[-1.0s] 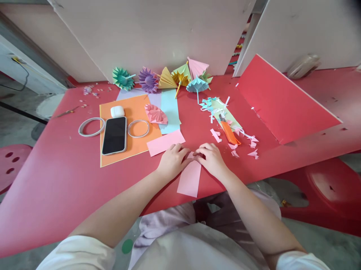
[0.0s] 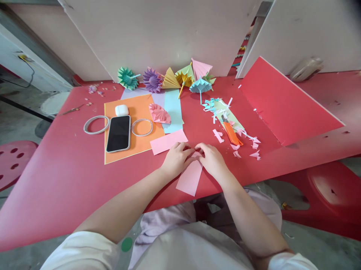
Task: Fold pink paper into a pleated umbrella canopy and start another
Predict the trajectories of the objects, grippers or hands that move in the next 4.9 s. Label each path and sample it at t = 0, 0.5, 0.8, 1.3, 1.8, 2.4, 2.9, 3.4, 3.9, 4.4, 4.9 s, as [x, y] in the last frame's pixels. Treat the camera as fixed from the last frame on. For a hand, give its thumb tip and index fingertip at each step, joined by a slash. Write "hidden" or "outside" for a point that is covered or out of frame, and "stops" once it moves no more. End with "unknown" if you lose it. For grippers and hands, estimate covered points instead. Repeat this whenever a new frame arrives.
pink paper rectangle: [191, 175] [190, 176] [189, 178] [189, 177] [190, 165] [184, 159] [184, 155] [184, 156] [191, 155] stops
left hand: [197, 157]/[196, 150] [194, 153]/[195, 153] [196, 158]/[196, 151] [197, 159]/[196, 153] [189, 145]/[188, 140] [183, 139]/[182, 140] [180, 137]/[179, 139] [181, 137]/[181, 138] [181, 140]/[180, 141] stops
right hand: [198, 156]/[195, 150] [198, 156]/[194, 151] [198, 162]/[197, 152] [196, 165]/[196, 156] [195, 153]/[192, 148] [185, 139]/[185, 140] [197, 134]/[196, 135] [190, 137]/[189, 137] [193, 137]/[193, 140] [192, 138]/[190, 140] [190, 139]/[189, 143]

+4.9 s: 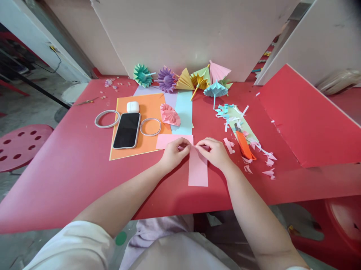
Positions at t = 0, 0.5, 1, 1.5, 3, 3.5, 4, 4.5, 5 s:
left hand: [190, 147]/[189, 147] [193, 148]/[194, 150] [193, 148]/[194, 150] [192, 147]/[192, 149] [190, 148]/[191, 148] [191, 144]/[191, 145] [190, 145]/[191, 148] [189, 143]/[188, 141] [194, 147]/[190, 131]
right hand: [198, 146]/[197, 150] [198, 146]/[196, 146] [201, 148]/[200, 149] [203, 146]/[201, 146] [197, 147]/[196, 149] [202, 146]/[201, 147] [201, 144]/[198, 139] [207, 139]/[204, 139] [194, 149]/[192, 144]

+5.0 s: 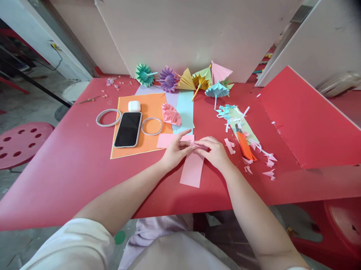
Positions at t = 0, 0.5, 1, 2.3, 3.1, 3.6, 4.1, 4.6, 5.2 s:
left hand: [195, 146]/[191, 131] [197, 148]/[196, 145] [196, 151]/[189, 158] [199, 149]/[188, 159] [200, 149]/[195, 157] [198, 148]/[193, 159] [198, 148]/[188, 158] [199, 149]/[195, 158] [198, 148]/[195, 156]

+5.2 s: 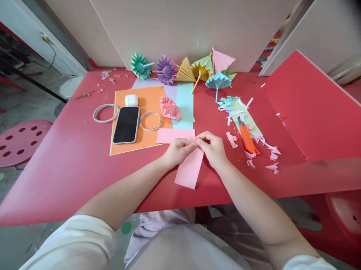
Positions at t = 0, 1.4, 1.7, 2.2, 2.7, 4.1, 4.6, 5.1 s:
pink paper rectangle: [190, 167] [188, 166] [188, 165] [189, 166] [188, 166] [199, 145] stops
narrow pink paper strip: hidden hidden hidden hidden hidden [210, 124] [219, 121] [220, 133]
left hand: [199, 142]/[195, 151] [201, 143]/[202, 147] [200, 142]/[201, 148] [201, 144]/[199, 146] [201, 143]/[202, 144] [202, 147]/[196, 127] [200, 145]/[193, 127] [200, 145]/[193, 127]
right hand: [195, 138]/[195, 142] [197, 139]/[197, 142] [197, 138]/[196, 140] [198, 140]/[197, 142] [198, 139]/[196, 141] [216, 126]/[215, 129] [226, 123]/[223, 127] [224, 132]/[220, 133]

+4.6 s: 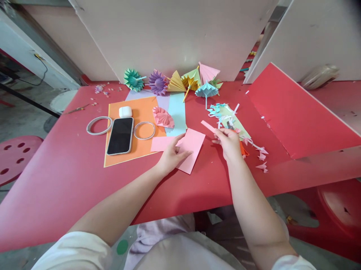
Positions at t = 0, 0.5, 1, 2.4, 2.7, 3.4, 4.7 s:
pink paper rectangle: [191, 151] [190, 151] [205, 153] [198, 168] [199, 169] [198, 167] [204, 166]
pink paper rectangle: [169, 143] [169, 143] [169, 145] [179, 170] [179, 170] [179, 167] [178, 170]
narrow pink paper strip: [209, 127] [212, 138] [207, 136] stops
left hand: [193, 151]/[185, 134] [193, 151]/[185, 134] [178, 153]/[179, 149] [183, 182]/[183, 163] [183, 182]/[185, 161] [185, 184]/[187, 159] [143, 140]/[147, 137]
right hand: [216, 129]/[214, 132] [214, 137]/[212, 138] [215, 153]/[215, 161] [200, 161]/[210, 166] [201, 161]/[209, 166] [203, 161]/[210, 167] [209, 159]/[215, 163]

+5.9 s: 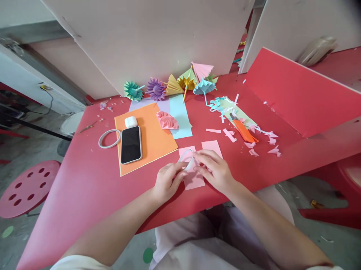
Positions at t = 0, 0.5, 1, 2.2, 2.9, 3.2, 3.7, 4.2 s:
left hand: [184, 171]/[187, 165] [190, 176]/[192, 170] [187, 177]/[196, 168] [186, 175]/[198, 165] stops
right hand: [198, 167]/[192, 154] [196, 169]/[192, 162] [199, 168]/[197, 168] [203, 166]/[202, 170] [203, 167]/[204, 171] [202, 167]/[204, 171] [203, 166]/[205, 171] [200, 167]/[202, 157]

